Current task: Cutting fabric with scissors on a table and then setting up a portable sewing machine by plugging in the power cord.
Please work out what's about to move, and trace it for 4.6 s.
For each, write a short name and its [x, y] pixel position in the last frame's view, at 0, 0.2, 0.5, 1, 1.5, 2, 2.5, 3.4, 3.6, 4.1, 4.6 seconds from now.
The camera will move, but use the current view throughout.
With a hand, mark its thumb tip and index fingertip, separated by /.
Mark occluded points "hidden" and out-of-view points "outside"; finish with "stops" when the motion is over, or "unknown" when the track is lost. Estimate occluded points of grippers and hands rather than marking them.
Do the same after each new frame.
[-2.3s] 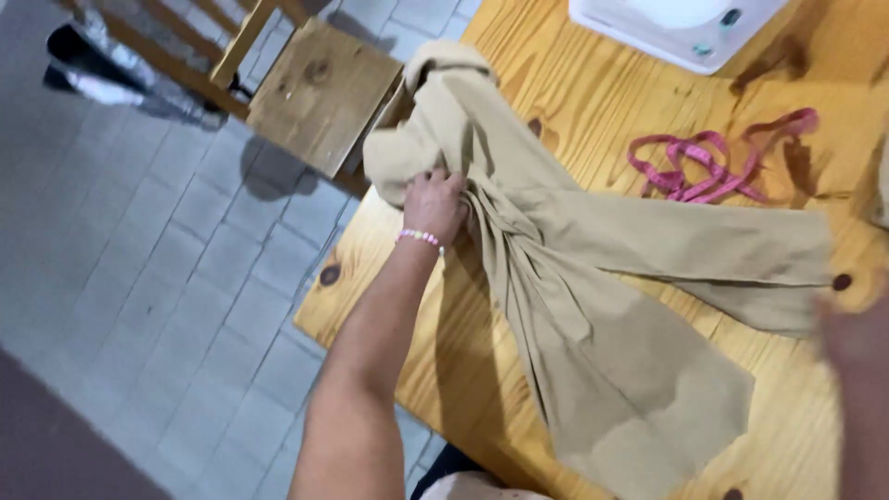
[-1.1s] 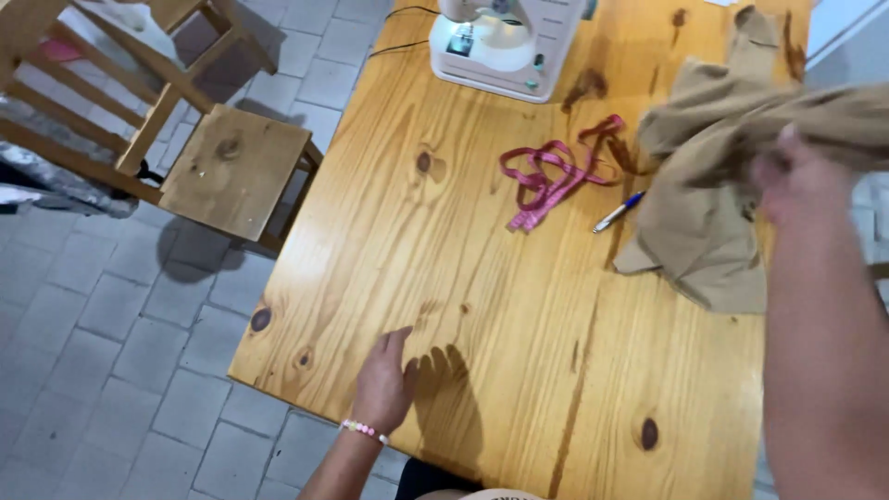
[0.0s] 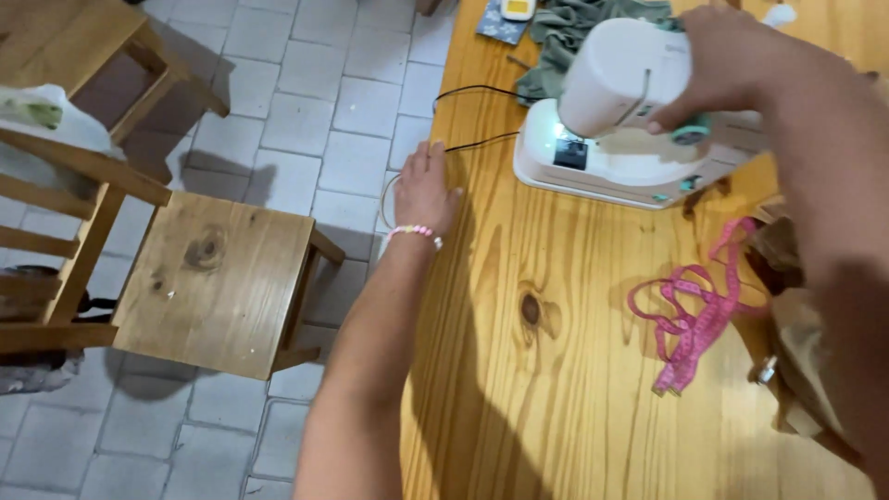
white and teal sewing machine: [653, 118] [649, 112] [655, 109] [642, 132] [647, 251] [648, 458] outside outside outside outside outside
black power cord: [472, 87] [472, 87] [484, 89] [471, 156] [450, 276] [429, 432] outside outside outside outside outside
black cord with small foot pedal: [483, 140] [483, 140] [482, 148] [479, 158] [461, 279] [441, 433] outside outside outside outside outside
left hand: [456, 191]/[436, 142] [469, 172]/[443, 103] [485, 143]/[457, 93] [419, 179]/[438, 170] [400, 298]/[408, 292] [368, 456]/[377, 452] outside outside outside outside outside
right hand: [655, 134]/[686, 45] [662, 135]/[693, 56] [667, 135]/[697, 62] [664, 163]/[658, 85] [648, 292]/[666, 196] outside/[632, 399] outside outside outside outside outside

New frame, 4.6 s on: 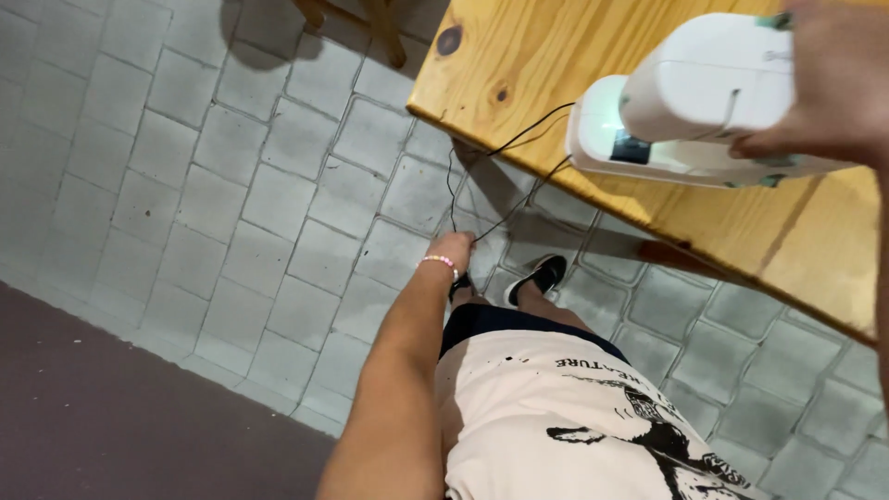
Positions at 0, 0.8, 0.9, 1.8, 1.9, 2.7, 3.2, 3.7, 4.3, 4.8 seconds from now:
white and teal sewing machine: [736, 104] [709, 137] [709, 137] [709, 137] [709, 137] [709, 137] [755, 102] [769, 82] [777, 73] [764, 99]
black cord with small foot pedal: [507, 215] [562, 265] [573, 261] [539, 194] [536, 196] [542, 177] stops
left hand: [468, 250]/[472, 248] [548, 282]/[544, 289] [567, 278]/[562, 284] [595, 226]/[592, 225] [590, 224]/[588, 223] [583, 228]/[572, 214] [566, 188]/[571, 128] [578, 146]/[594, 82] [574, 146]/[593, 81] [573, 106]/[610, 47]
right hand: [737, 154]/[780, 50] [554, 353]/[558, 325] [566, 360]/[569, 332] [652, 410]/[650, 386] [657, 406]/[655, 383] [677, 400]/[678, 376] [764, 222]/[833, 166] [740, 202]/[824, 135] [750, 196]/[835, 126] [674, 233]/[768, 192]

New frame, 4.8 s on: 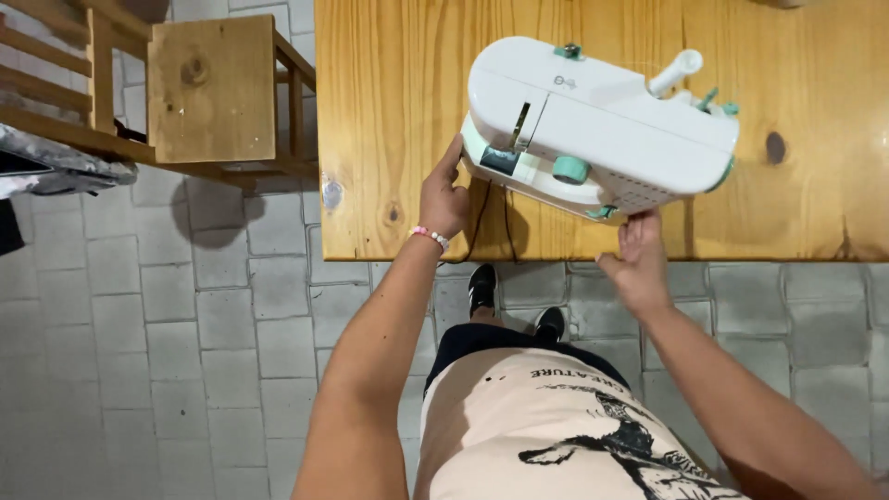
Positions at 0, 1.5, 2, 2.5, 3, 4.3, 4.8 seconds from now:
white and teal sewing machine: [594, 128] [578, 152] [573, 159] [521, 161] [476, 158] [407, 76] [391, 86]
black power cord: [481, 219] [479, 223] [454, 214] [402, 198] [362, 154] [373, 5] outside
black cord with small foot pedal: [508, 229] [508, 229] [508, 229] [508, 229] [508, 229] [508, 229] [444, 242]
left hand: [456, 192]/[458, 137] [465, 266]/[461, 254] [430, 259]/[428, 250] [365, 236]/[365, 230] [311, 179]/[315, 166] [317, 3]/outside [279, 152]/[296, 136]
right hand: [594, 259]/[651, 189] [551, 241]/[587, 205] [547, 249]/[575, 223] [489, 253]/[519, 230] [449, 246]/[477, 233] [367, 165]/[417, 155] [427, 289]/[450, 274]

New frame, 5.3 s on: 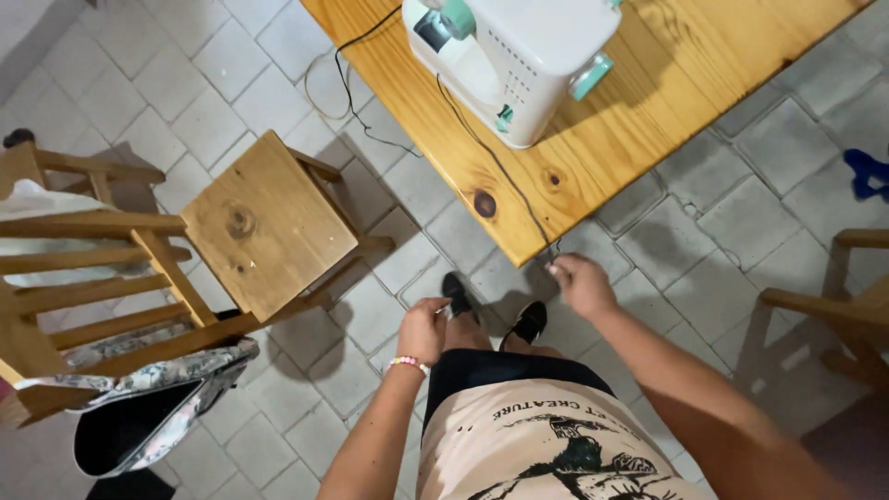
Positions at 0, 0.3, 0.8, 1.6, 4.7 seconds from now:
black cord with small foot pedal: [528, 208] [494, 246] [444, 243] [411, 129] [694, 340]
left hand: [446, 310]/[451, 299] [475, 275]/[482, 265] [447, 180]/[456, 178] outside [512, 355]/[526, 348]
right hand: [552, 266]/[551, 266] [499, 293]/[494, 293] [459, 296]/[457, 296] [395, 238]/[390, 220] [791, 463]/[768, 435]

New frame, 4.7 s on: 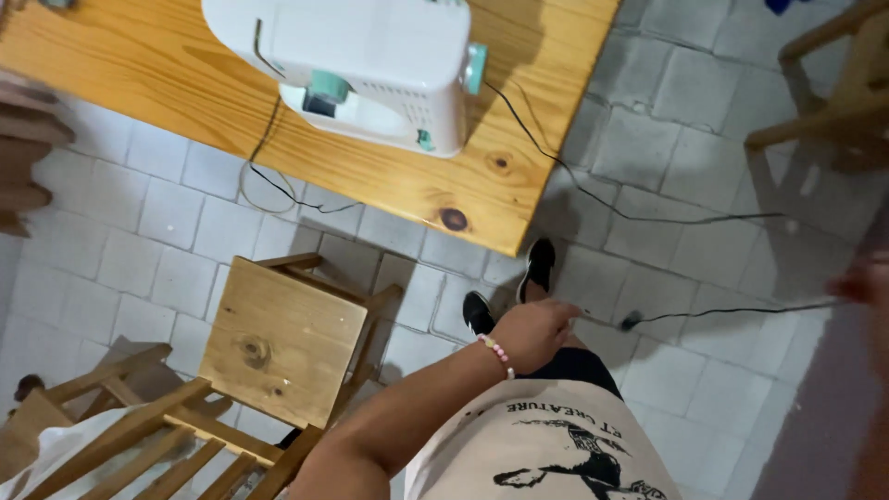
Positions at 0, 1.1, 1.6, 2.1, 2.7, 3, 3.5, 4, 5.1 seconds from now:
black cord with small foot pedal: [722, 218] [520, 278] [467, 244] [457, 241] [454, 235] [457, 225] [441, 235] [475, 241] [468, 227]
left hand: [568, 329]/[577, 315] [466, 286]/[473, 282] [426, 245]/[432, 232] [460, 237]/[456, 229] [409, 254]/[440, 233] [445, 220]/[451, 217] [400, 248]/[406, 236] [447, 258]/[459, 238] [439, 227]/[434, 213]
right hand: [883, 280]/[846, 266] [572, 264]/[564, 262] [527, 257]/[514, 254] [462, 249]/[451, 251] [475, 246]/[464, 247] [483, 234]/[468, 239] [484, 240]/[469, 247] [519, 252]/[506, 257] [493, 211]/[479, 208]

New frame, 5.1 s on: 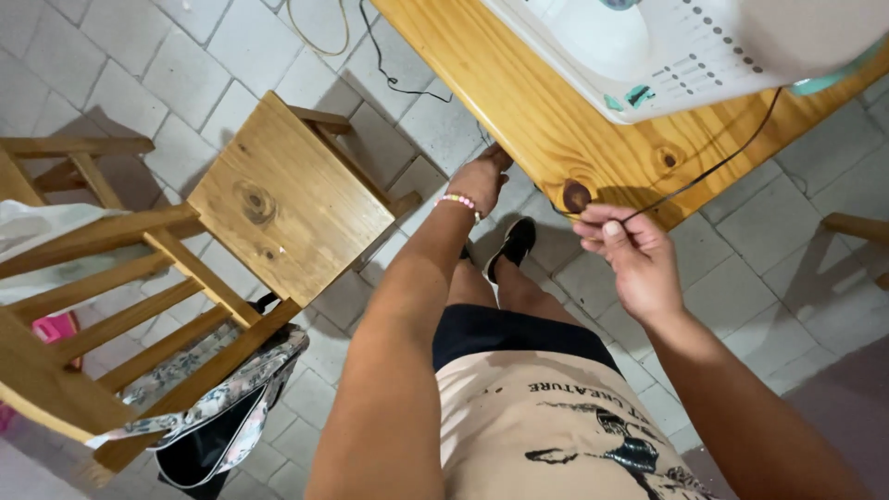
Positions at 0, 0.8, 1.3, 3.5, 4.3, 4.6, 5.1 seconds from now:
white and teal sewing machine: [688, 53] [688, 53] [688, 53] hidden outside outside outside
black power cord: [378, 53] outside outside hidden [334, 67] stops
black cord with small foot pedal: [553, 206] [512, 196] [484, 206] hidden [575, 177] stops
left hand: [510, 181]/[511, 162] [382, 36]/outside outside outside outside [476, 1]/outside [480, 13]/outside
right hand: [612, 219]/[594, 206] [578, 147]/[633, 136] [587, 156]/[599, 159] [560, 115]/[602, 117] [574, 116]/[660, 80] [522, 134]/[610, 125] [473, 169]/[511, 168]

